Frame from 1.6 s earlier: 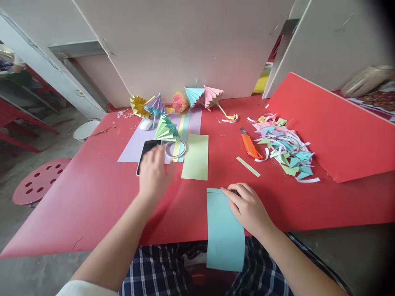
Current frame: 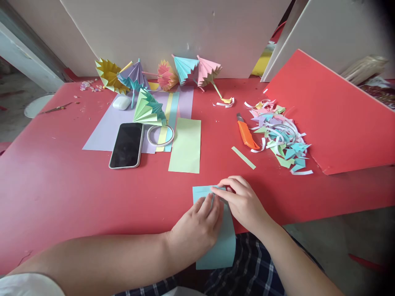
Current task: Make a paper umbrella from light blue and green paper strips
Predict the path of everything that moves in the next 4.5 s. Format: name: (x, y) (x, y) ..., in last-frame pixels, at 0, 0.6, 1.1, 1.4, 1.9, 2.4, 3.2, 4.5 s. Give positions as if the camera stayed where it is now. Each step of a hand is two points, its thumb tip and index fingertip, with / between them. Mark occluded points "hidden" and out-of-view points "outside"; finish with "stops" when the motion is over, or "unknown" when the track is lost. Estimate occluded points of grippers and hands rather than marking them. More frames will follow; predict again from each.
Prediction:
light blue paper sheet: (218, 234) (219, 241) (220, 233) (219, 232) (220, 232) (213, 232) (212, 242) (202, 234)
left hand: (216, 222)/(224, 204) (213, 225)/(218, 213) (214, 225)/(224, 208) (219, 226)/(223, 206) (220, 226)/(223, 202) (208, 216)/(194, 185) (218, 229)/(212, 196) (190, 203)/(192, 191)
right hand: (225, 190)/(211, 189) (204, 193)/(192, 188) (235, 186)/(216, 185) (234, 187)/(219, 186) (236, 185)/(218, 185) (242, 198)/(220, 188) (220, 209)/(210, 194) (223, 189)/(215, 199)

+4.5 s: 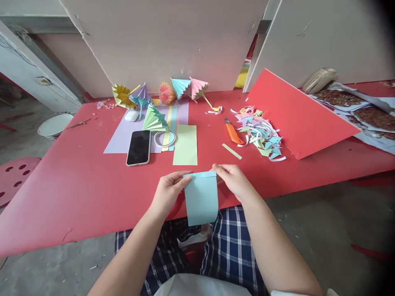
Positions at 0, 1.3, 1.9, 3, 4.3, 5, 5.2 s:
light blue paper sheet: (201, 198) (200, 205) (203, 203) (194, 202) (185, 186) (198, 186) (195, 183)
left hand: (192, 176)/(192, 173) (198, 185)/(198, 187) (191, 180)/(191, 191) (186, 175)/(186, 176) (175, 147)/(176, 153) (176, 152)/(177, 154) (182, 150)/(183, 147)
right hand: (213, 165)/(210, 176) (199, 182)/(198, 185) (203, 178)/(202, 182) (216, 169)/(213, 167) (213, 151)/(213, 152) (201, 148)/(200, 153) (202, 147)/(200, 151)

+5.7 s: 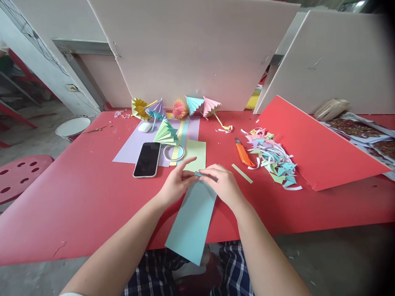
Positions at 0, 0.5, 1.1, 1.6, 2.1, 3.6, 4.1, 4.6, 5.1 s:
light blue paper sheet: (194, 218) (187, 225) (187, 223) (186, 223) (187, 224) (193, 221) (192, 221) (192, 218) (193, 216)
left hand: (199, 176)/(197, 159) (203, 181)/(202, 188) (204, 181)/(198, 191) (203, 180)/(197, 190) (204, 181)/(195, 191) (207, 182)/(202, 189) (206, 179)/(193, 190) (205, 179)/(206, 181) (205, 179)/(204, 185)
right hand: (202, 176)/(198, 172) (203, 177)/(199, 180) (203, 176)/(200, 181) (201, 176)/(199, 179) (203, 175)/(201, 180) stops

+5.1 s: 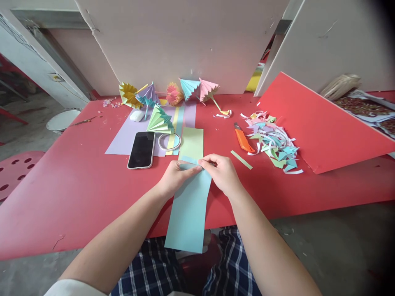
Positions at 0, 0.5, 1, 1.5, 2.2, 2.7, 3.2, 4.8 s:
light blue paper sheet: (189, 206) (193, 197) (214, 169) (209, 168) (195, 159) (197, 159) (207, 152) (224, 179)
narrow light blue paper strip: hidden hidden (236, 136) (261, 128) (241, 154) stops
left hand: (201, 167)/(201, 173) (203, 167)/(202, 165) (205, 171)/(204, 165) (201, 168)/(199, 160) (186, 160)/(186, 152) (186, 160)/(189, 155) (192, 163)/(196, 156) (205, 177)/(212, 169)
right hand: (201, 161)/(200, 167) (211, 154)/(209, 159) (245, 141)/(243, 146) (265, 136)/(262, 141) (253, 154)/(249, 153) unknown

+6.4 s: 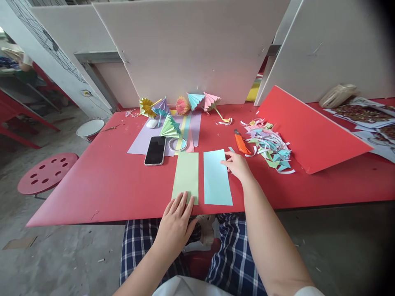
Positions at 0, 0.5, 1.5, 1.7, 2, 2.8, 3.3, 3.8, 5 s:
light green paper sheet: (186, 177) (189, 179) (188, 179) (188, 179) (188, 180) (191, 182) (189, 183) (175, 179) (165, 185)
white tape roll: (178, 143) (178, 143) (178, 143) (178, 143) (178, 143) (178, 143) (178, 143) (178, 143) (231, 163)
left hand: (196, 218)/(195, 197) (195, 216)/(197, 197) (194, 215)/(198, 198) (194, 215)/(198, 198) (194, 215)/(197, 198) (192, 214)/(197, 200) (193, 220)/(196, 201) (163, 198)/(169, 191) (180, 229)/(188, 219)
right hand: (222, 162)/(223, 156) (218, 163)/(220, 152) (217, 163)/(218, 152) (217, 163)/(218, 152) (217, 163)/(218, 153) (218, 163)/(219, 150) (220, 163)/(221, 151) (225, 161)/(225, 150) (228, 147)/(220, 147)

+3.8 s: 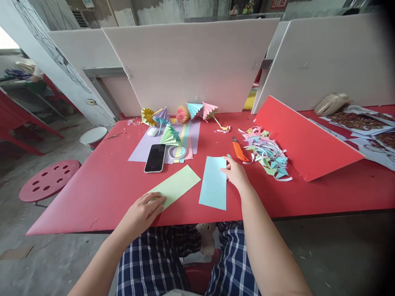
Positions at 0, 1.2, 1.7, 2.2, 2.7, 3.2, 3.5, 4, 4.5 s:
light green paper sheet: (173, 187) (163, 194) stops
white tape roll: (178, 151) (228, 171) (217, 168) (200, 165) (196, 175) (193, 176) (194, 177) (193, 177) (182, 175)
left hand: (162, 206)/(168, 199) (178, 238)/(186, 228) unknown
right hand: (223, 169)/(223, 157) (224, 156)/(217, 156) (221, 158)/(215, 153) (210, 169)/(207, 168) (209, 166)/(202, 160) (208, 171)/(200, 169) (207, 173)/(201, 171) (205, 181)/(199, 177) (198, 182)/(196, 173)

